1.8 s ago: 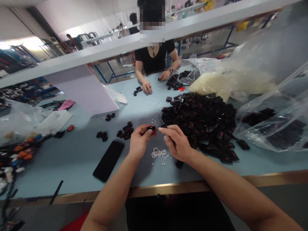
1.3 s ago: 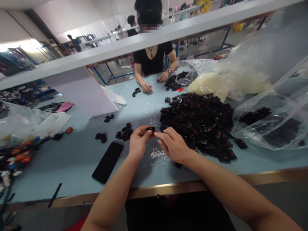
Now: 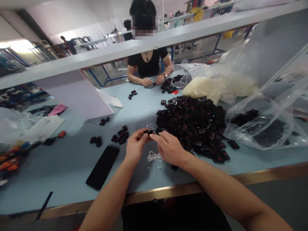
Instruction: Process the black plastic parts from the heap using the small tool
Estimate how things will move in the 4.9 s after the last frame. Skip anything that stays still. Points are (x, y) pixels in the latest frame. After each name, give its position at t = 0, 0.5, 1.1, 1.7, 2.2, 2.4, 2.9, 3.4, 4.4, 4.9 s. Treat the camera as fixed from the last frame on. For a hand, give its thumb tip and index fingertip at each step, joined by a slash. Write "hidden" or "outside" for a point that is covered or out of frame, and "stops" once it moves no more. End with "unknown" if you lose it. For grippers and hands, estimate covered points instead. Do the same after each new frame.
left hand: (148, 133)/(147, 129) (148, 134)/(148, 129) (147, 134)/(148, 129) (147, 134)/(148, 129) (147, 133)/(147, 129) (148, 133)/(147, 129) (147, 134)/(147, 130) (146, 131)/(148, 131) (132, 127)/(133, 127) (129, 137)/(129, 134)
right hand: (158, 142)/(149, 138) (157, 143)/(150, 138) (157, 143)/(151, 138) (158, 143)/(150, 138) (157, 140)/(152, 135) (156, 140)/(151, 136) (155, 136)/(154, 134) (153, 131)/(157, 137) (156, 136)/(154, 133) (157, 135)/(154, 133)

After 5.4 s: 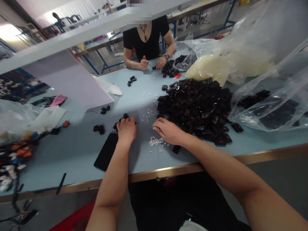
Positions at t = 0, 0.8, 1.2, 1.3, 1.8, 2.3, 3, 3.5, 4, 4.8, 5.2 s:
small black plastic part: hidden (142, 118) (145, 119) (146, 119) (148, 120) (151, 123) (153, 125) (153, 125) (155, 127) (153, 124) (145, 119)
small thin dark hand tool: hidden hidden (161, 126) (162, 124) (166, 119) stops
left hand: (135, 125)/(135, 122) (144, 121)/(143, 113) (144, 118)/(146, 115) (144, 118)/(146, 116) (149, 123)/(146, 117) (156, 128)/(151, 118) (157, 129)/(155, 119) (156, 129)/(156, 120) (159, 132)/(157, 123) (157, 130)/(152, 120) (150, 124)/(145, 115)
right hand: (156, 128)/(153, 130) (158, 133)/(157, 132) (160, 127)/(156, 126) (159, 124)/(156, 124) (158, 120)/(156, 119) (156, 120)/(156, 119) (154, 122)/(157, 124) (155, 122)/(156, 125) (155, 125)/(159, 125) (155, 122)/(157, 124) (158, 124)/(156, 125)

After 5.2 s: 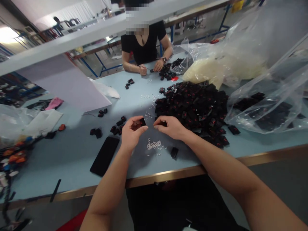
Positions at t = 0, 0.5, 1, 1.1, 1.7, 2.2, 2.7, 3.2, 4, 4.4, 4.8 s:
small black plastic part: (142, 122) (141, 122) (145, 124) (147, 124) (150, 127) (151, 128) (151, 127) (148, 124) (144, 122) (148, 125) (149, 126)
left hand: (148, 127)/(142, 118) (146, 126)/(141, 117) (150, 129)/(145, 119) (152, 130)/(147, 120) (154, 132)/(151, 123) (156, 133)/(153, 124) (156, 133)/(151, 123) (153, 129)/(147, 120) (149, 126)/(144, 118) (154, 131)/(149, 121) (154, 131)/(151, 122)
right hand: (156, 128)/(154, 128) (151, 137)/(150, 138) (157, 128)/(154, 127) (155, 127)/(154, 126) (152, 124)/(155, 127) (151, 125)/(156, 127) (153, 125)/(155, 127) (153, 125)/(154, 128) (155, 135)/(153, 134) (156, 124)/(155, 126) (154, 126)/(155, 129)

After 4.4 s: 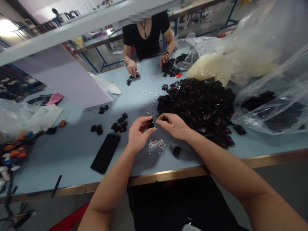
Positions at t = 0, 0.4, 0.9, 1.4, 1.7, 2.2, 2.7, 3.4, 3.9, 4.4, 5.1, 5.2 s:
left hand: (156, 129)/(151, 119) (156, 129)/(153, 119) (155, 128)/(155, 120) (156, 129)/(155, 120) (156, 128)/(156, 121) (157, 130)/(153, 120) (150, 124)/(147, 119) (151, 125)/(146, 120) (150, 125)/(145, 120) (149, 126)/(144, 121) (150, 124)/(146, 119) (150, 124)/(146, 119)
right hand: (158, 122)/(157, 124) (156, 124)/(157, 127) (157, 124)/(157, 127) (158, 125)/(158, 126) (157, 124)/(159, 126) (155, 123)/(158, 124) (157, 120)/(159, 122) (157, 121)/(160, 123) (157, 121)/(159, 124) (156, 121)/(159, 123) (172, 103)/(159, 110) (172, 105)/(159, 111)

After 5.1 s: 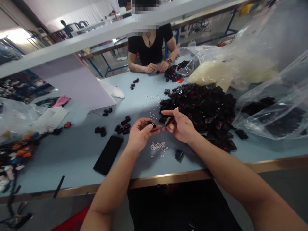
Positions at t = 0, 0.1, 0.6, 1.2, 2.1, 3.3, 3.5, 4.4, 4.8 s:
small thin dark hand tool: (169, 121) (168, 117) (170, 119) (169, 120) (170, 120) (170, 120) (170, 120) (173, 118) (164, 127)
right hand: (175, 107)/(162, 113) (175, 108)/(162, 114) (164, 118)/(165, 120) (164, 119)/(165, 121) (162, 119)/(165, 123) (162, 119)/(164, 122) (162, 119)/(164, 122) (169, 113)/(168, 122) (156, 128)/(159, 128)

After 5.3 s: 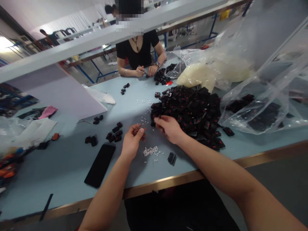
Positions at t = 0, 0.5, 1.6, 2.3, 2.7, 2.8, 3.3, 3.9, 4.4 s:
small thin dark hand tool: (159, 118) (161, 120) hidden (157, 127) (158, 125) (158, 125) (159, 124) (158, 126) (158, 128)
left hand: (144, 128)/(141, 126) (144, 128)/(142, 126) (121, 134)/(120, 132) (142, 131)/(142, 124) (144, 132)/(142, 126) (144, 132)/(143, 126) (144, 133)/(141, 126) (147, 135)/(143, 127) (149, 137)/(144, 128)
right hand: (155, 116)/(159, 122) (153, 120)/(154, 123) (156, 131)/(154, 131) (151, 131)/(150, 130) (149, 128)/(151, 129) (149, 128)/(151, 130) (150, 127)/(152, 128) (148, 129)/(151, 131) (148, 131)/(150, 132)

